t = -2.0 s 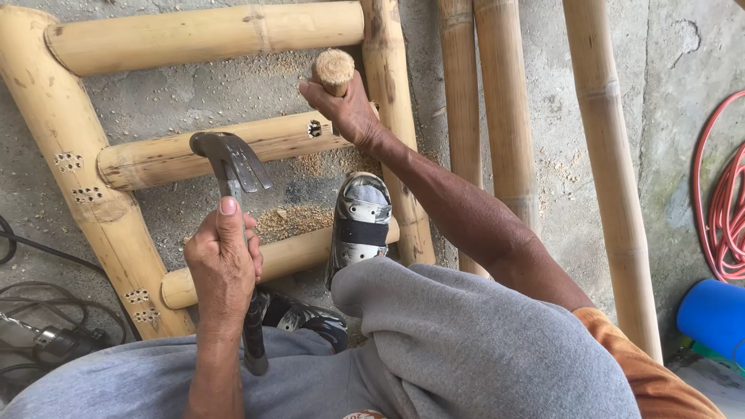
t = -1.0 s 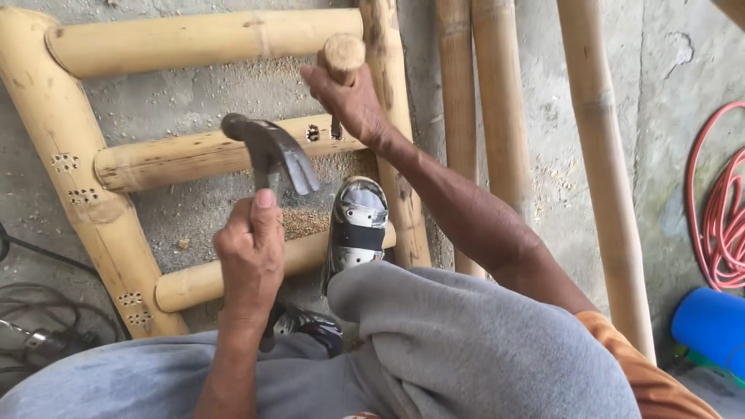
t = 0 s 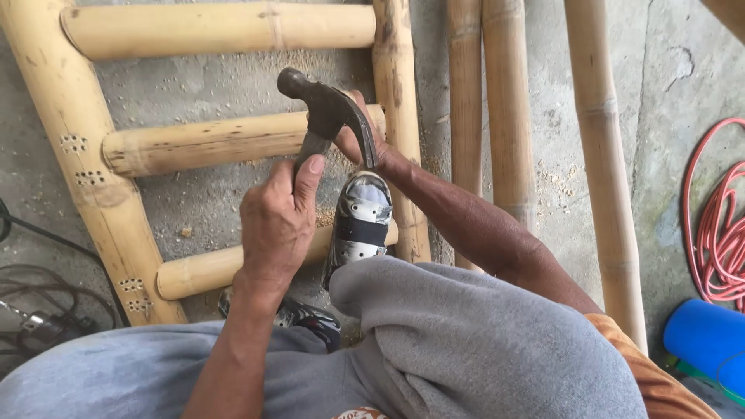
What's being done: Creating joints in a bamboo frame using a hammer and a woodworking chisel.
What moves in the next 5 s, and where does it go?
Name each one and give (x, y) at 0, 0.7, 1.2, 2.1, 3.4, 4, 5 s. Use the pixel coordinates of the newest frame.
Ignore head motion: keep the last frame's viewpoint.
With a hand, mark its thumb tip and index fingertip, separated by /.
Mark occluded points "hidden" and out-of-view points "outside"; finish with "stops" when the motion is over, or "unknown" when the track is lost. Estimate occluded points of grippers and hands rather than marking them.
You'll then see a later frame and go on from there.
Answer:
claw hammer: (317, 140) (266, 155) (296, 132) (259, 154) (312, 107) (314, 118) (345, 240)
wooden-handled chisel: (356, 75) (366, 65) (345, 90) (337, 67) (355, 53) (378, 70) (347, 160)
left hand: (318, 162)/(302, 186) (268, 176)/(278, 201) (295, 165)/(297, 181) (260, 173)/(273, 201) (315, 136)/(305, 157) (313, 139)/(301, 172) (350, 254)/(328, 240)
right hand: (317, 126)/(314, 111) (330, 64)/(341, 65) (312, 111)/(333, 66) (303, 68)/(314, 74) (322, 78)/(318, 60) (349, 61)/(351, 60) (338, 185)/(342, 173)

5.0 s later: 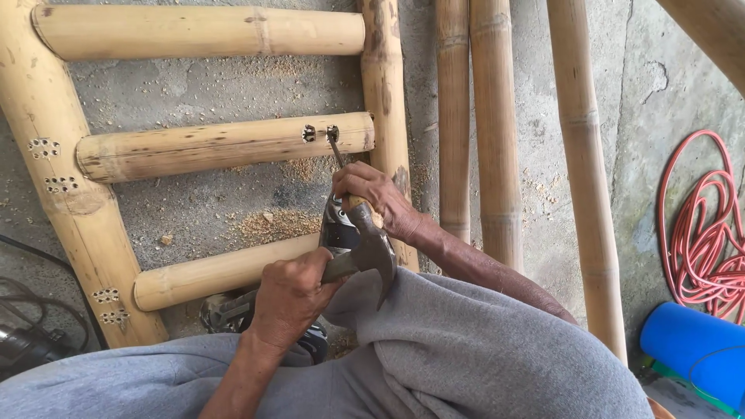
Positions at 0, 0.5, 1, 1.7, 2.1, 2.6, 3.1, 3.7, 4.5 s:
claw hammer: (345, 264) (350, 264) (334, 241) (345, 261) (352, 260) (337, 258) (337, 254) (338, 250) (351, 235)
wooden-handled chisel: (346, 184) (344, 183) (343, 166) (347, 181) (345, 180) (367, 177) (362, 178) (363, 173) (352, 153)
left hand: (349, 278)/(327, 264) (370, 275)/(325, 270) (354, 248)/(312, 258) (364, 273)/(323, 275) (377, 272)/(331, 271) (362, 265)/(322, 270) (361, 261)/(321, 268) (363, 260)/(326, 270) (389, 242)/(341, 242)
right hand: (338, 208)/(340, 196) (334, 207)/(331, 192) (331, 196)/(332, 182) (340, 207)/(347, 198) (346, 210)/(334, 191) (344, 203)/(353, 180) (345, 198)/(354, 186) (341, 177)/(351, 175) (339, 155)/(343, 154)

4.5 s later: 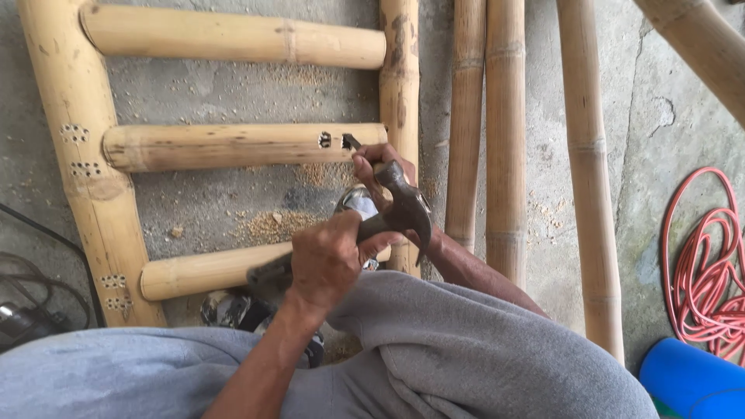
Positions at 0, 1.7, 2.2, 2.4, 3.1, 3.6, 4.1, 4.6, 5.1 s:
claw hammer: (370, 227) outside outside outside outside hidden hidden hidden hidden
wooden-handled chisel: (367, 159) outside outside outside hidden hidden hidden hidden hidden
knife with curved wooden handle and red wrapping: hidden outside outside outside outside (213, 409) (301, 254) (300, 240) (309, 237)
left hand: (401, 242)/(353, 241) outside outside outside outside outside (323, 221)/(306, 188) (328, 211)/(327, 177) (330, 212)/(322, 174)
right hand: (356, 159)/(360, 159) (422, 234)/(429, 241) unknown

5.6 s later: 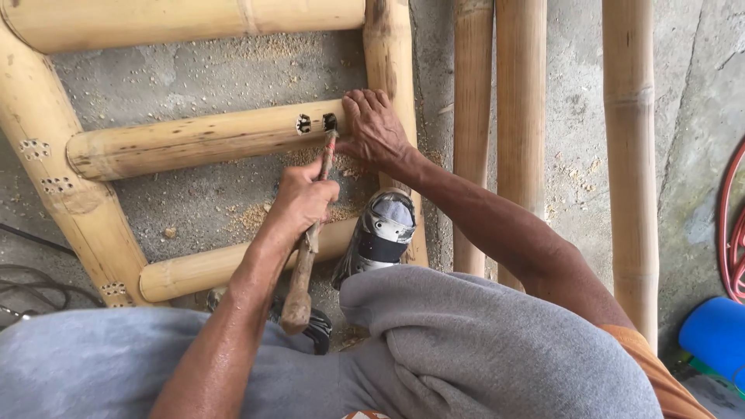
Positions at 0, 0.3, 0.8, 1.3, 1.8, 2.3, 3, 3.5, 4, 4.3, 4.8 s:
knife with curved wooden handle and red wrapping: (314, 219) (332, 226) (330, 220) (320, 191) (350, 218) (309, 186) (330, 204) (226, 47) (213, 78) (223, 71) (259, 42)
left hand: (334, 191)/(339, 171) (346, 194)/(339, 159) (346, 190)/(348, 173) (339, 162)/(334, 160) (353, 189)/(352, 183) (329, 165)/(321, 167) (333, 152)/(347, 157) (282, 39)/(291, 58) (227, 49)/(256, 75) (230, 48)/(261, 69) (282, 21)/(295, 56)
right hand: (326, 148)/(348, 94) (333, 153)/(348, 101) (328, 165)/(351, 100) (334, 153)/(348, 110) (326, 164)/(350, 109) (327, 142)/(356, 115) (335, 139)/(334, 121) (302, 130)/(296, 119) (305, 116)/(298, 114) (310, 117)/(299, 115) (315, 114)/(311, 111)

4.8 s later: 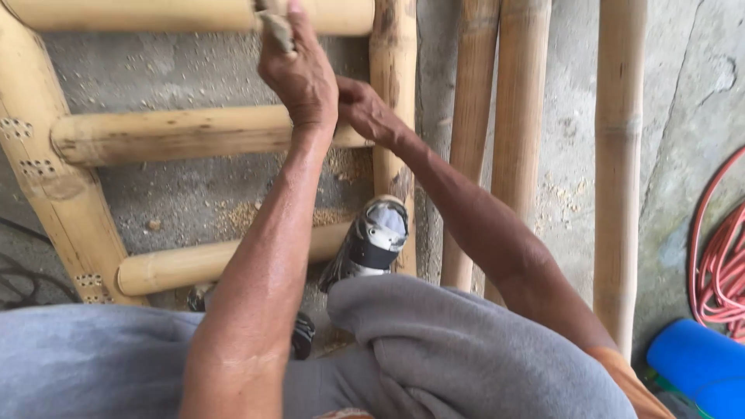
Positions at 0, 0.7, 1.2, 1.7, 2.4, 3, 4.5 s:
knife with curved wooden handle and red wrapping: (279, 35) (281, 64) (247, 78) (280, 41) (281, 59) (340, 62) (223, 84)
left hand: (305, 16)/(312, 51) (304, 35)/(317, 70) (261, 41)/(289, 75) (295, 14)/(311, 44) (290, 33)/(308, 67) (364, 46)/(360, 64) (245, 46)/(269, 78)
right hand: (324, 110)/(319, 107) (331, 114)/(331, 115) (324, 103)/(322, 104) (337, 105)/(330, 108) (332, 107)/(331, 110) (334, 114)/(330, 102) (309, 110)/(301, 105)

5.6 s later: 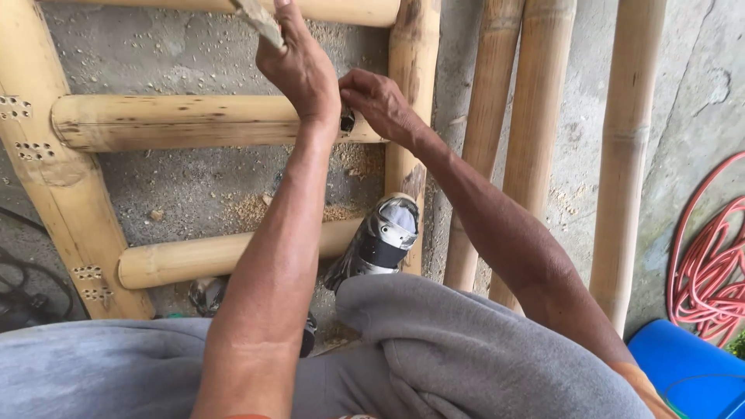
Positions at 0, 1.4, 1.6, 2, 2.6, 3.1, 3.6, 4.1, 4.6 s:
knife with curved wooden handle and red wrapping: (268, 29) (167, 71) (182, 72) (215, 49) (401, 20) (425, 25) (351, 46) (302, 31) (339, 97)
left hand: (274, 1)/(301, 37) (215, 31)/(219, 72) (234, 38)/(244, 80) (267, 13)/(275, 41) (446, 17)/(421, 46) (451, 19)/(439, 45) (382, 26)/(373, 55) outside/(339, 35) (369, 51)/(367, 80)
right hand: (340, 93)/(337, 93) (346, 109)/(351, 110) (391, 44)/(381, 77) (383, 81)/(381, 82) (367, 87)/(364, 84) (354, 90)/(360, 88) (357, 89)/(354, 92) (351, 82)/(343, 78) (361, 96)/(354, 91)

